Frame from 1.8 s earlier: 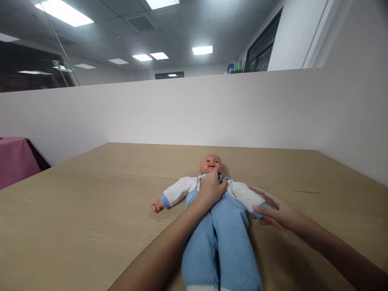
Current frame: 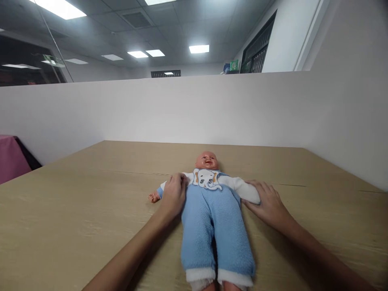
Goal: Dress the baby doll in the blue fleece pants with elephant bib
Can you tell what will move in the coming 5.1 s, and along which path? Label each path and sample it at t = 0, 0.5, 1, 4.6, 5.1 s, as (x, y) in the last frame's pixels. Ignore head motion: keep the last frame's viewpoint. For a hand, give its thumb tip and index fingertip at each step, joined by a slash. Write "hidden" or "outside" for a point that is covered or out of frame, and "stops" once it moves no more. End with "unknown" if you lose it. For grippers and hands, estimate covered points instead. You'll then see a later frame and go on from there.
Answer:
left hand: (187, 179)/(188, 181) (243, 200)/(243, 181) (234, 185)/(234, 174) unknown
right hand: (246, 198)/(247, 184) (253, 198)/(259, 180) (245, 201)/(252, 182) (226, 217)/(227, 218) (233, 219)/(230, 221)

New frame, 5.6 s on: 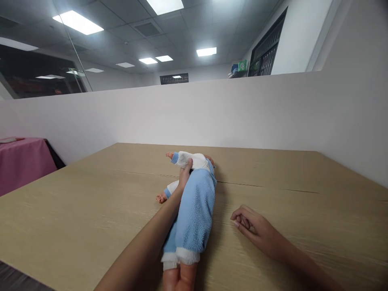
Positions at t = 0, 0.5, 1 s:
baby doll in blue fleece overalls: (196, 196) (207, 202) (217, 207)
left hand: (192, 158)/(196, 158) (214, 163)/(212, 157) (248, 196)/(244, 180)
right hand: (237, 222)/(234, 223) (242, 208)/(238, 209) (271, 190)/(250, 189)

